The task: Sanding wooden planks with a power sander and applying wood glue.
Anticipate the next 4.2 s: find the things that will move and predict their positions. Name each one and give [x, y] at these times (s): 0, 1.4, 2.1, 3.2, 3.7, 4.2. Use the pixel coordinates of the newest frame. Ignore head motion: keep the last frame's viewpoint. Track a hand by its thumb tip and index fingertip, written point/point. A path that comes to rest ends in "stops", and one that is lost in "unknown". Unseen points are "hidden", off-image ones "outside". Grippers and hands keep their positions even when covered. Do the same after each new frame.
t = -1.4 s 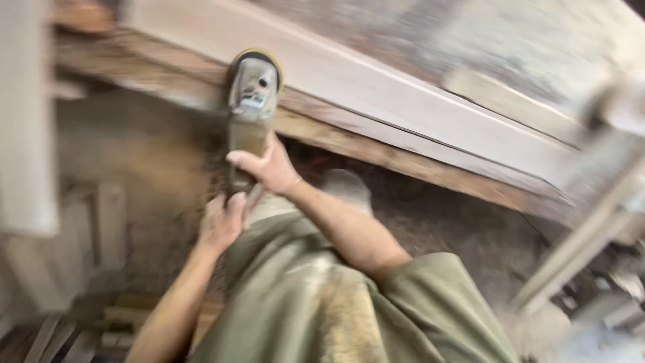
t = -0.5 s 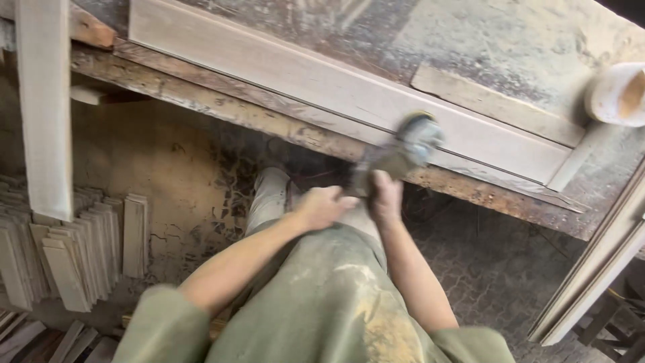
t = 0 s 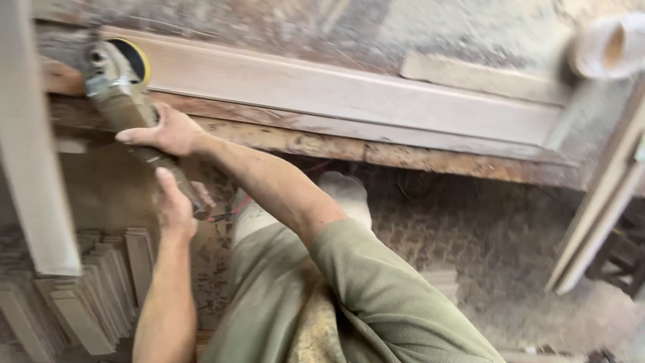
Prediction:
power sander with round disc: [131, 111] [535, 273] [629, 218] [583, 180] stops
smooth pale wooden plank: [338, 93] [338, 93] [338, 93] [349, 74] [321, 86] [279, 103]
left hand: [162, 167]/[196, 179] [481, 311]/[485, 287] [463, 249]/[459, 225] [353, 69]/[337, 43] [334, 88]/[322, 68] [280, 134]/[272, 96]
right hand: [131, 136]/[140, 121] [538, 298]/[528, 279] [592, 232]/[615, 222] [491, 182]/[513, 185] [389, 125]/[375, 128] [329, 75]/[320, 75]

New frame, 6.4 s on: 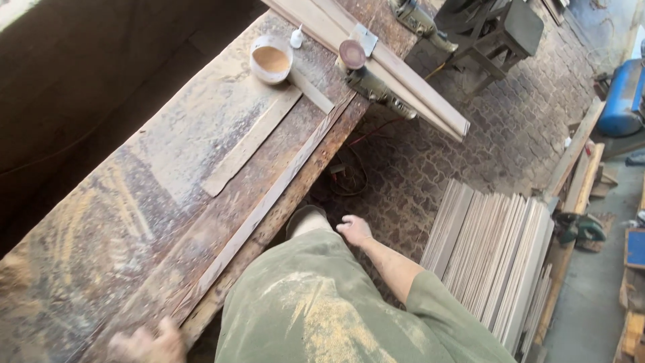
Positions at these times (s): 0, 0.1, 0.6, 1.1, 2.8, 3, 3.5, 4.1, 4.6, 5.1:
wooden plank with knot and crack: [378, 52] [378, 52] [331, 21] [362, 15] [165, 271] [231, 184] [206, 239] [218, 238] [259, 196] [259, 196]
left hand: [164, 324]/[149, 340] [211, 275]/[194, 276] [258, 197]/[232, 206] [257, 198]/[229, 205] [137, 189]/[145, 209] [200, 228]/[182, 255] [241, 210]/[223, 226] [261, 215]/[240, 228] [300, 220]/[279, 226] [323, 185]/[310, 193]
right hand: [339, 227]/[344, 219] [355, 190]/[359, 182] [398, 116]/[411, 82] [424, 93]/[414, 81] [320, 198]/[306, 174] [339, 204]/[335, 190] [384, 224]/[383, 222] [371, 174]/[372, 169] [357, 133]/[357, 133] [346, 31]/[343, 24]

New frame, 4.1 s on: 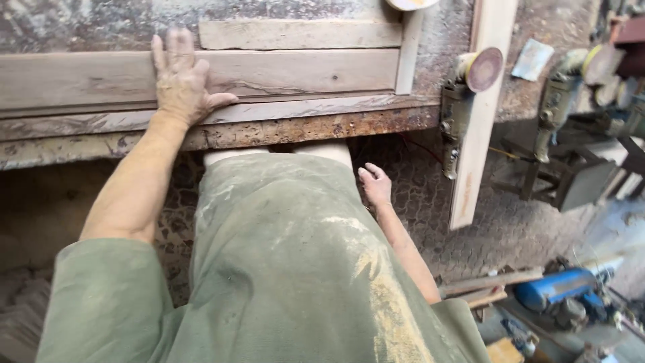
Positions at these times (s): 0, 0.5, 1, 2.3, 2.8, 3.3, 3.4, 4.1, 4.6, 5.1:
wooden plank with knot and crack: [166, 79] [278, 88] stops
small white glue bottle: outside outside outside [317, 185] [306, 178] [309, 166] [312, 164] [350, 119] [351, 119] [341, 122]
left hand: [236, 96]/[202, 83] [267, 143]/[243, 127] [321, 146]/[303, 137] [327, 191]/[315, 178] [317, 174]/[303, 170] [319, 166]/[305, 160] [322, 163]/[307, 157] [358, 121]/[345, 126] [358, 122]/[346, 130] [349, 125]/[338, 128]
right hand: [360, 170]/[365, 164] [397, 136]/[396, 135] [514, 44]/[520, 34] [373, 142]/[372, 124] outside [364, 86]/[365, 78] [345, 110]/[355, 79] [351, 140]/[360, 93] [389, 124]/[417, 82] [390, 123]/[417, 81]

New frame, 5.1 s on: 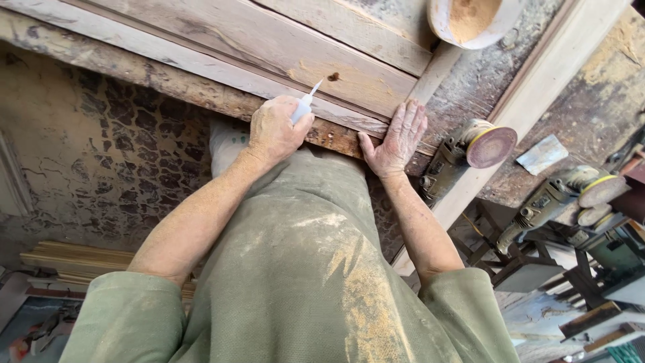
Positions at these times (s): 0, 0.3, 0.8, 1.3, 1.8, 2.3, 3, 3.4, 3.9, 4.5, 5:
small white glue bottle: [302, 108] [274, 104] [264, 101] [213, 79] [202, 72] [233, 89] [220, 76] [219, 73] [173, 39] [265, 79] [252, 146]
left hand: [310, 116]/[299, 113] [280, 109]/[268, 113] [271, 106]/[262, 112] [220, 82]/[214, 93] [210, 75]/[203, 84] [239, 91]/[233, 104] [228, 79]/[223, 94] [216, 71]/[211, 85] [186, 47]/[178, 39] [271, 91]/[270, 70] [262, 149]/[254, 135]
right hand: [361, 133]/[405, 104] [361, 132]/[406, 105] [362, 131]/[408, 104] [362, 129]/[406, 102] [364, 129]/[409, 102] [365, 129]/[411, 102] [364, 129]/[410, 101] [370, 133]/[417, 107] [375, 136]/[415, 119] [519, 37]/[526, 24] outside

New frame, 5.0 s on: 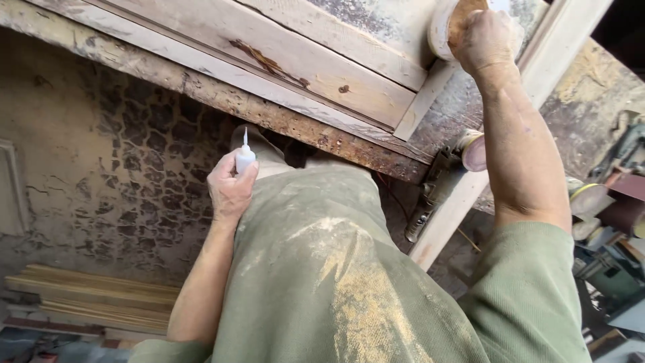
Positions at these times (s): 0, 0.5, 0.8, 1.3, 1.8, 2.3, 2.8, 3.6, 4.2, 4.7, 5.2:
small white glue bottle: [245, 160] [267, 143] [310, 132] [293, 145] [225, 122] [127, 63] hidden hidden hidden outside [170, 68]
whitish square of sandpaper: [531, 176] [531, 176] [531, 176] [539, 167] [382, 123] [367, 114] [213, 66] [344, 104] [324, 99] [301, 99] [241, 87]
left hand: [254, 163]/[247, 151] [276, 148]/[270, 139] [319, 139]/[313, 126] [302, 153]/[296, 133] [235, 129]/[230, 111] [131, 64]/[124, 72] outside outside unknown
right hand: [470, 33]/[463, 38] [373, 101]/[371, 84] [506, 186]/[509, 178] [525, 174]/[536, 167] [384, 145]/[388, 118] [368, 125]/[373, 102] [248, 94]/[216, 50] [337, 109]/[338, 87] [309, 108]/[306, 76] [308, 114]/[299, 81] [274, 109]/[247, 70]

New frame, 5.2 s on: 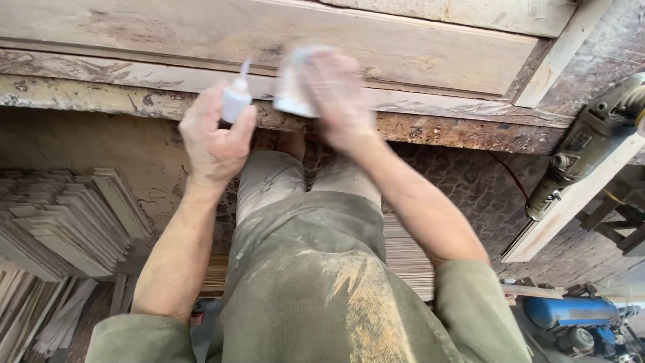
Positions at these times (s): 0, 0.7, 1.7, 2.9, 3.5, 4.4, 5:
small white glue bottle: [236, 99] [268, 105] [345, 119] [262, 102] [304, 110] [362, 108] [413, 109]
whitish square of sandpaper: [302, 81] [480, 71] [477, 78] [485, 68] [483, 71] [446, 83] [516, 84]
left hand: [247, 103]/[239, 91] [279, 106]/[272, 102] [354, 126]/[342, 124] [271, 103]/[264, 102] [310, 112]/[304, 115] [367, 109]/[354, 118] [423, 111]/[406, 112]
right hand: [344, 96]/[310, 62] [468, 94]/[489, 62] [464, 99]/[486, 68] [472, 92]/[492, 59] [471, 92]/[492, 61] [449, 97]/[460, 69] [503, 103]/[524, 75]

